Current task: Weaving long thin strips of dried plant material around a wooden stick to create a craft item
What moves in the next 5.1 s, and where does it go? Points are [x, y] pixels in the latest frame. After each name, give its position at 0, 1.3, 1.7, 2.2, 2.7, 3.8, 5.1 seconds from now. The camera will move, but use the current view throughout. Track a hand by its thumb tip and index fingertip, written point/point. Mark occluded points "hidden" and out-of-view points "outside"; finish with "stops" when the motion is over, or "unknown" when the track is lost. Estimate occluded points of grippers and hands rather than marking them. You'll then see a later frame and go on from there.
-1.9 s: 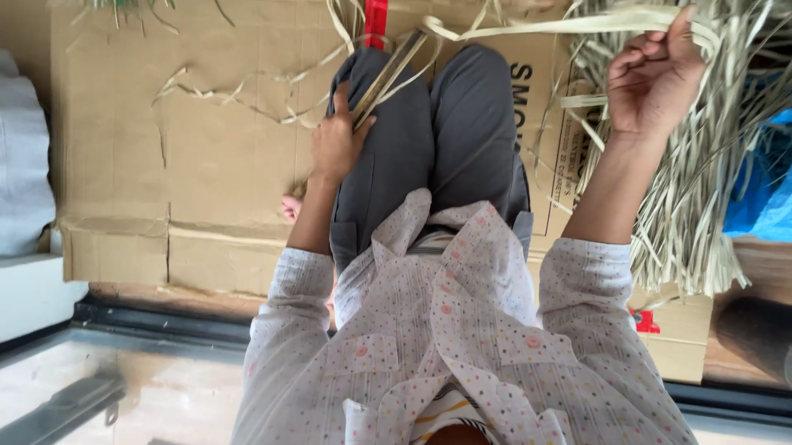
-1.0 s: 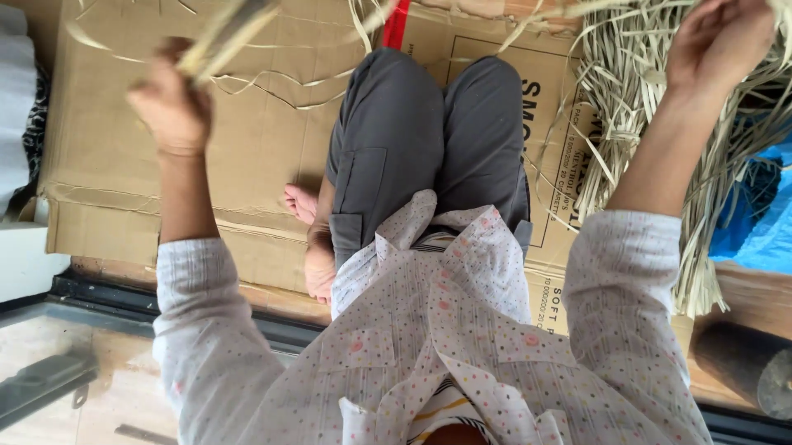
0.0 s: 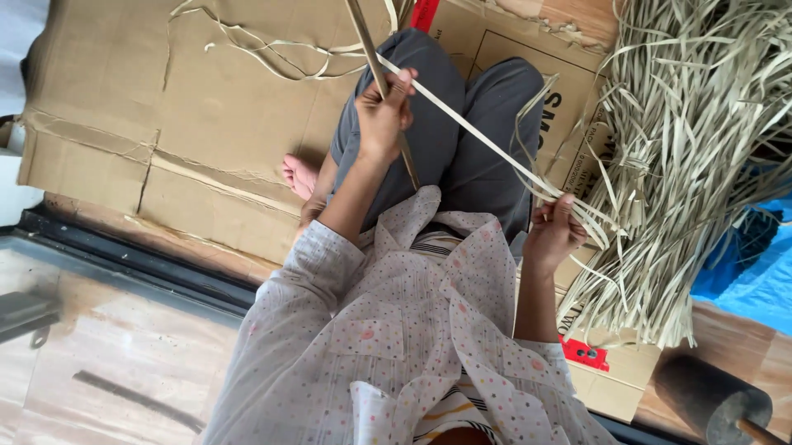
flat wooden stick: [381, 84] [515, 113] [529, 132] [520, 143] [395, 98] [487, 98] [536, 134]
small bunch of dried plant strips: [415, 84] [465, 103] [469, 111] [467, 121] [461, 106] [410, 109] [433, 98]
left hand: [403, 75]/[409, 87] [511, 138]/[501, 161] [528, 153]/[505, 182] [503, 166]/[487, 202] [375, 72]/[391, 118] [489, 111]/[487, 146] [529, 155]/[513, 177]
right hand: [572, 198]/[554, 209] [535, 138]/[521, 141] [539, 140]/[531, 137] [594, 136]/[578, 145] [633, 126]/[618, 132] [508, 111]/[501, 113] [552, 115]/[535, 142]

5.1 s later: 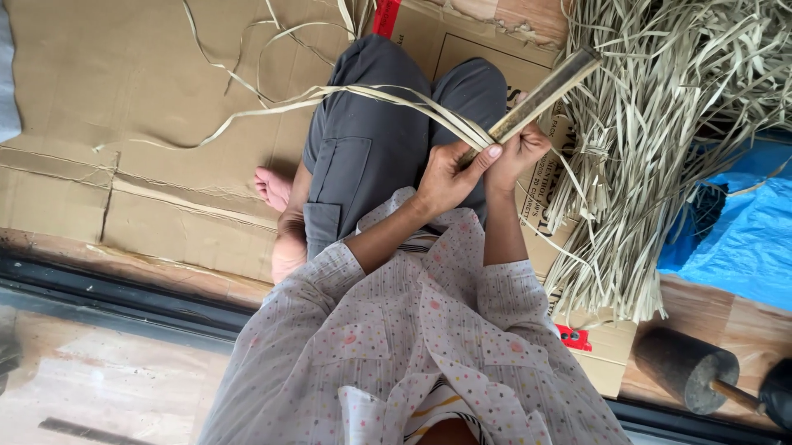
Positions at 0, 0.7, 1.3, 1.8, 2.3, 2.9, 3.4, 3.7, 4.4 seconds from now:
flat wooden stick: [505, 127] [512, 134] [479, 96] [492, 114] [509, 136] [469, 86] [487, 82] [471, 89] [462, 95]
small bunch of dried plant strips: [402, 99] [419, 100] [379, 94] [395, 80] [411, 72] [380, 44] [383, 61] [390, 70] [385, 52]
left hand: [499, 148]/[486, 171] [488, 166]/[482, 185] [479, 124]/[469, 144] [485, 140]/[465, 170] [491, 165]/[469, 194] [477, 109]/[463, 122] [486, 100]/[469, 137] [466, 102]/[454, 144] [482, 130]/[465, 120]
right hand: [518, 109]/[504, 136] [548, 79]/[536, 116] [497, 79]/[488, 115] [506, 65]/[492, 104] [533, 42]/[527, 86] [524, 38]/[511, 76] [506, 57]/[498, 88] [498, 52]/[494, 89] [495, 56]/[489, 96]

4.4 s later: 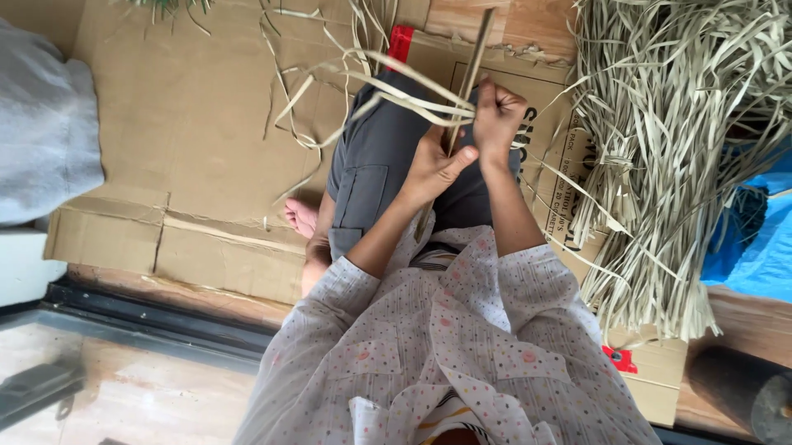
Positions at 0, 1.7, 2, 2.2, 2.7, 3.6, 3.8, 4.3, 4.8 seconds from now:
flat wooden stick: [455, 119] [147, 134] [214, 109] [355, 129] [277, 110] [402, 218] [480, 184] [505, 120] [486, 112]
small bunch of dried plant strips: [384, 87] [358, 110] [391, 127] [377, 123] [355, 109] [369, 110] [370, 87] [380, 103] [381, 92]
left hand: [477, 150]/[463, 141] [131, 103]/[153, 111] [214, 97]/[248, 124] [362, 136]/[365, 133] [288, 113]/[287, 109] [409, 217]/[411, 215] [478, 194]/[474, 198] [497, 150]/[498, 171] [473, 144]/[470, 179]

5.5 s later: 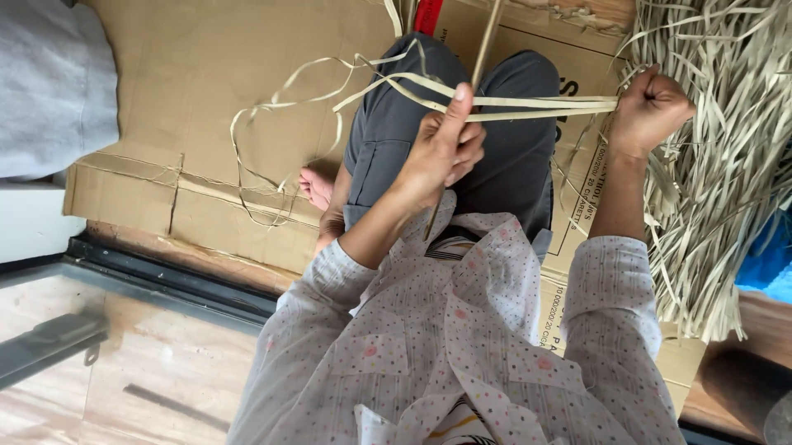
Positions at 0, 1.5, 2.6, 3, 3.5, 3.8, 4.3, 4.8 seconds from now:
flat wooden stick: [468, 105] [540, 114] [459, 105] [503, 115] [532, 104] [532, 119] [404, 100] [501, 78]
small bunch of dried plant strips: [433, 93] [462, 106] [459, 122] [432, 97] [428, 107] [421, 124] [434, 94] [402, 90]
left hand: [462, 89]/[452, 141] [531, 142]/[514, 155] [443, 116]/[450, 158] [511, 195]/[500, 116] [523, 132]/[522, 140] [514, 149]/[507, 167] [403, 94]/[410, 137] [491, 98]/[490, 109]
right hand: [658, 70]/[642, 107] [562, 88]/[534, 112] [614, 75]/[600, 104] [552, 72]/[535, 98] [544, 77]/[538, 107] [582, 43]/[561, 84] [604, 52]/[593, 79] [511, 63]/[495, 93]

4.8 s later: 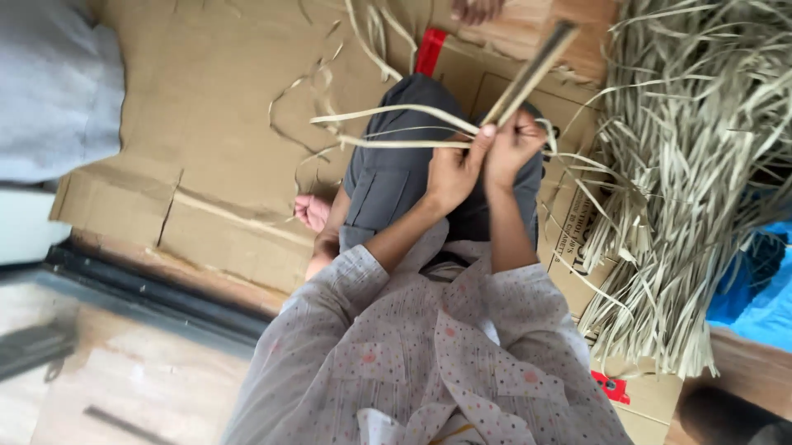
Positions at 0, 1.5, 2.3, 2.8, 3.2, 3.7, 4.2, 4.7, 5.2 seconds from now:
flat wooden stick: [497, 117] [401, 136] [335, 168] [99, 176] [246, 198] [95, 274] [432, 120] [465, 88] [459, 97]
small bunch of dried plant strips: [408, 124] [393, 123] [368, 140] [256, 142] [300, 143] [348, 140] [328, 115] [357, 109] [357, 114]
left hand: [489, 134]/[487, 145] [390, 110]/[405, 135] [315, 140]/[339, 171] [88, 190]/[144, 174] [240, 190]/[256, 190] [118, 288]/[71, 275] [436, 141]/[442, 162] [470, 111]/[468, 145] [466, 111]/[465, 159]
right hand: [506, 107]/[491, 131] [510, 59]/[511, 97] [514, 48]/[514, 89] [436, 20]/[458, 66] [438, 31]/[450, 57] [463, 52]/[475, 85] [454, 41]/[475, 81] [492, 64]/[482, 116] [485, 67]/[471, 106]

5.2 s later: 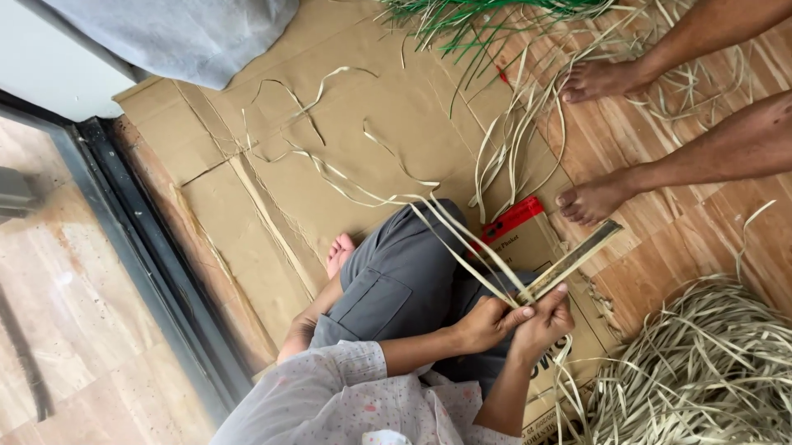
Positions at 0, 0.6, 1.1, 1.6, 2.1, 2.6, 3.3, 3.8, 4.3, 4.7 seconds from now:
flat wooden stick: [535, 292] [525, 286] [530, 282] [548, 267] [520, 264] [499, 277] [521, 289] [508, 266] [487, 215] [501, 236]
small bunch of dried plant strips: [452, 232] [448, 228] [440, 229] [466, 203] [483, 236] [446, 240] [453, 254] [478, 259] [480, 228] [473, 219]
left hand: [535, 307]/[503, 332] [527, 305]/[510, 313] [530, 306]/[518, 307] [526, 289]/[502, 313] [511, 262]/[484, 292] [500, 303]/[489, 306] [509, 299]/[489, 326] [498, 266]/[473, 294] [479, 215]/[462, 248] [488, 253]/[476, 275]
right hand: [562, 284]/[531, 298] [553, 291]/[518, 306] [539, 283]/[520, 298] [557, 262]/[537, 279] [573, 280]/[557, 307] [552, 267]/[532, 294] [551, 275]/[534, 298] [589, 290]/[570, 307] [610, 294]/[591, 316] [616, 291]/[617, 299]

